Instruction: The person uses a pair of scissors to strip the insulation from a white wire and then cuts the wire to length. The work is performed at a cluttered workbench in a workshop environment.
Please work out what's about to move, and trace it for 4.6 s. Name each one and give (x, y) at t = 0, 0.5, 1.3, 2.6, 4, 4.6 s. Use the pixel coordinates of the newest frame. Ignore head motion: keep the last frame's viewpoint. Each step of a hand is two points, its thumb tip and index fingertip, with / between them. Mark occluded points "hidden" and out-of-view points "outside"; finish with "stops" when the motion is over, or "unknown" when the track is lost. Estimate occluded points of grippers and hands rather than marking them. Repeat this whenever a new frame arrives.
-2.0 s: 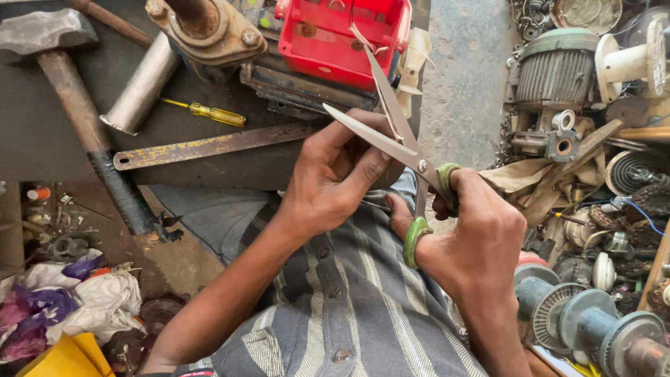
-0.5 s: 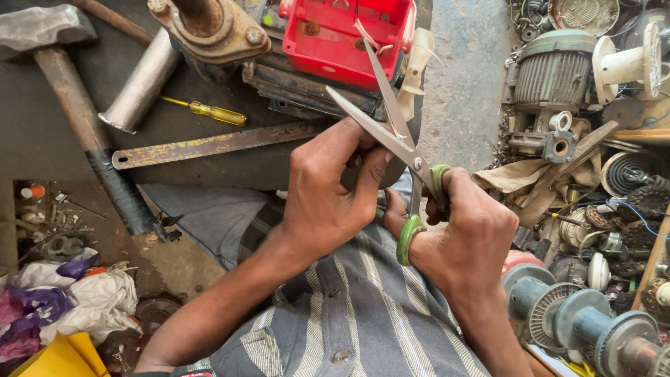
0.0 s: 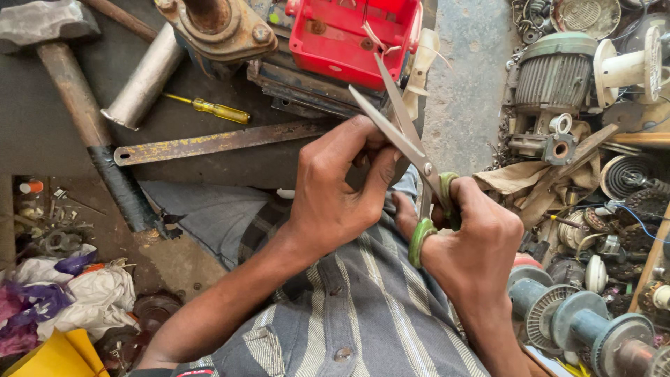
green-handled scissors: (424, 163) (425, 161) (424, 151) (418, 148) stops
white wire: (396, 113) (393, 100) (393, 94) (393, 103) stops
left hand: (397, 149)/(393, 139) (399, 149)/(402, 127) (400, 144)/(398, 133) (391, 146)/(392, 126) stops
right hand: (398, 201)/(438, 199) (398, 199)/(441, 196) (401, 184)/(443, 183) (392, 186)/(444, 189) (381, 193)/(438, 188) (385, 193)/(437, 189)

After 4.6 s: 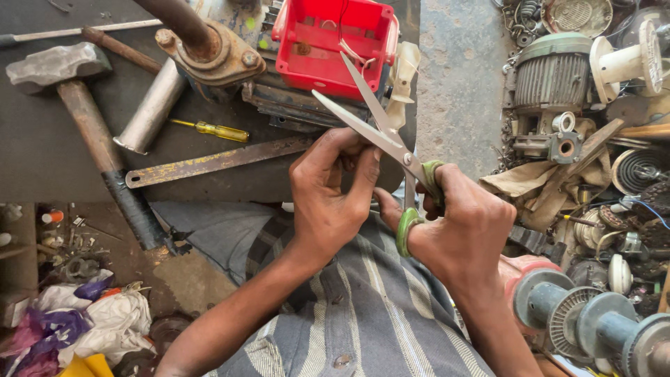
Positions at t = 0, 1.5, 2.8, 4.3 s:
green-handled scissors: (404, 155) (396, 4) outside outside
white wire: (375, 113) (367, 112) (364, 85) (316, 88)
left hand: (376, 152)/(376, 133) (367, 183)/(350, 143) (372, 113)/(376, 115) (296, 85)/(281, 76)
right hand: (381, 198)/(430, 192) (407, 38)/(404, 21) (422, 60)/(434, 60) (325, 110)/(333, 71)

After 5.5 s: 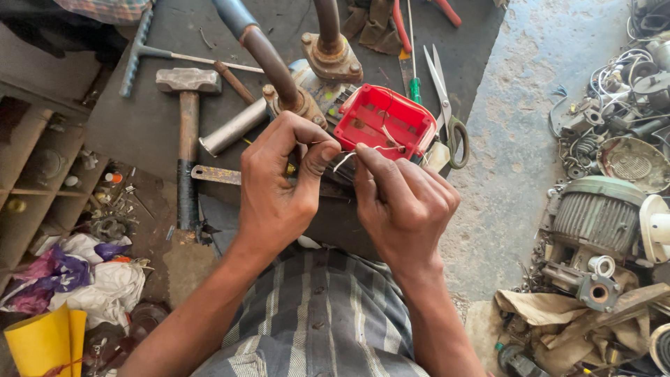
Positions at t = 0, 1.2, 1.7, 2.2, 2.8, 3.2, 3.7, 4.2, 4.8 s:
green-handled scissors: (446, 108) (446, 108) (446, 108) (444, 108) (459, 111) (520, 151) (546, 271) (510, 214) (553, 245)
white wire: (354, 152) (396, 180) (395, 179) (398, 178) (398, 177) (405, 177) (407, 177) (407, 176) (402, 170)
left hand: (339, 142)/(323, 146) (378, 209)/(385, 203) (390, 214)/(396, 207) (393, 213)/(405, 207) (385, 210)/(403, 201) (402, 212)/(420, 204) (403, 212)/(421, 206) (401, 211)/(415, 208) (396, 202)/(408, 194)
right hand: (362, 160)/(364, 147) (401, 219)/(385, 222) (470, 165)/(468, 163) (441, 146)/(455, 128) (472, 150)/(476, 125) (535, 201)/(528, 167) (558, 255)/(582, 252) (504, 304)/(528, 238) (533, 340)/(557, 273)

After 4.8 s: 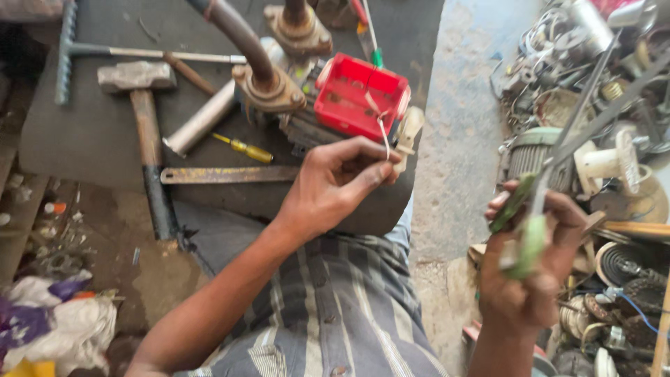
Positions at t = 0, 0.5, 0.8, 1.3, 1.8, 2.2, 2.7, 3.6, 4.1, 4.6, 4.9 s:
green-handled scissors: (544, 176) (436, 200) (434, 220) (417, 189) (408, 187) (423, 209) (415, 196) (430, 207) (387, 167) (422, 103) (424, 81)
white wire: (385, 138) (389, 143) (388, 146) (389, 145) (385, 147) (382, 146) (383, 144) (383, 149) (365, 134) (362, 142) (362, 141)
left hand: (386, 170)/(395, 160) (390, 177)/(398, 166) (391, 181)/(399, 168) (388, 175)/(391, 166) (386, 176)/(385, 170) (388, 184)/(386, 170) (392, 182)/(392, 174) (390, 189)/(388, 171) (365, 179)/(374, 177) (359, 175)/(367, 177) (358, 174)/(368, 178)
right hand: (534, 267)/(541, 206) (425, 269)/(446, 232) (409, 269)/(457, 229) (390, 240)/(427, 185) (381, 242)/(417, 186) (386, 247)/(437, 196) (384, 247)/(423, 192) (398, 250)/(444, 204) (383, 216)/(398, 159) (418, 159)/(418, 98) (479, 115)/(417, 75)

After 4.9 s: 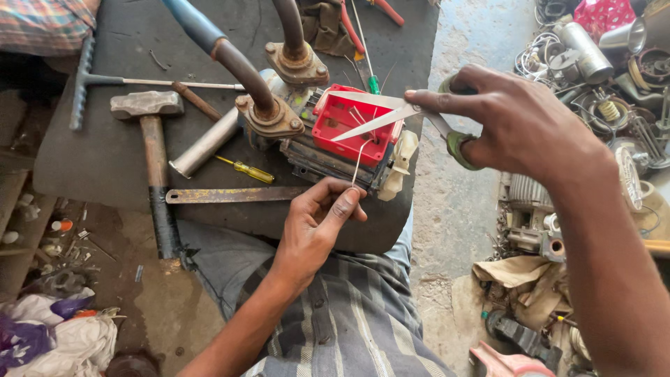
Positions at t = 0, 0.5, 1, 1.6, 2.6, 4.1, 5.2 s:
green-handled scissors: (414, 108) (411, 107) (493, 122) (419, 227) (435, 224) (393, 210) (399, 213)
white wire: (358, 163) (361, 165) (370, 169) (378, 169) stops
left hand: (354, 194)/(364, 198) (360, 198)/(368, 200) (375, 203)/(380, 200) (382, 213)/(389, 207) (374, 200)/(374, 190) (376, 202)/(377, 186) (380, 203)/(380, 188)
right hand: (469, 138)/(408, 102) (434, 144)/(397, 96) (458, 162)/(482, 93) (409, 266)/(423, 215) (414, 257)/(442, 207) (381, 241)/(404, 196) (381, 240)/(431, 232)

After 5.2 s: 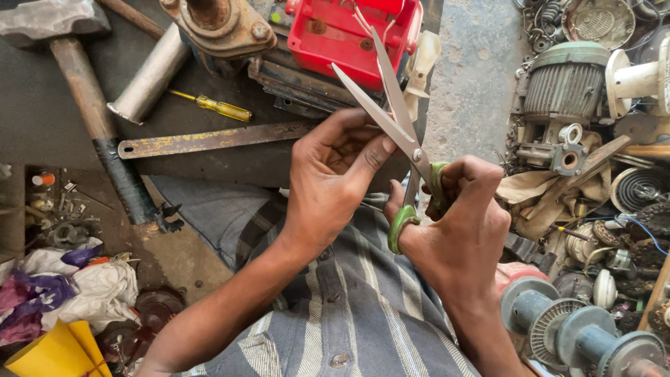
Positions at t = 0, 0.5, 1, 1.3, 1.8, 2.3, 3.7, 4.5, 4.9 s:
right hand: (391, 185)/(457, 174) (386, 185)/(450, 181) (387, 188)/(446, 186) (386, 186)/(446, 181) (380, 184)/(445, 178) (387, 184)/(448, 186) (383, 179)/(444, 180) (381, 178)/(449, 171) (390, 180)/(448, 177)

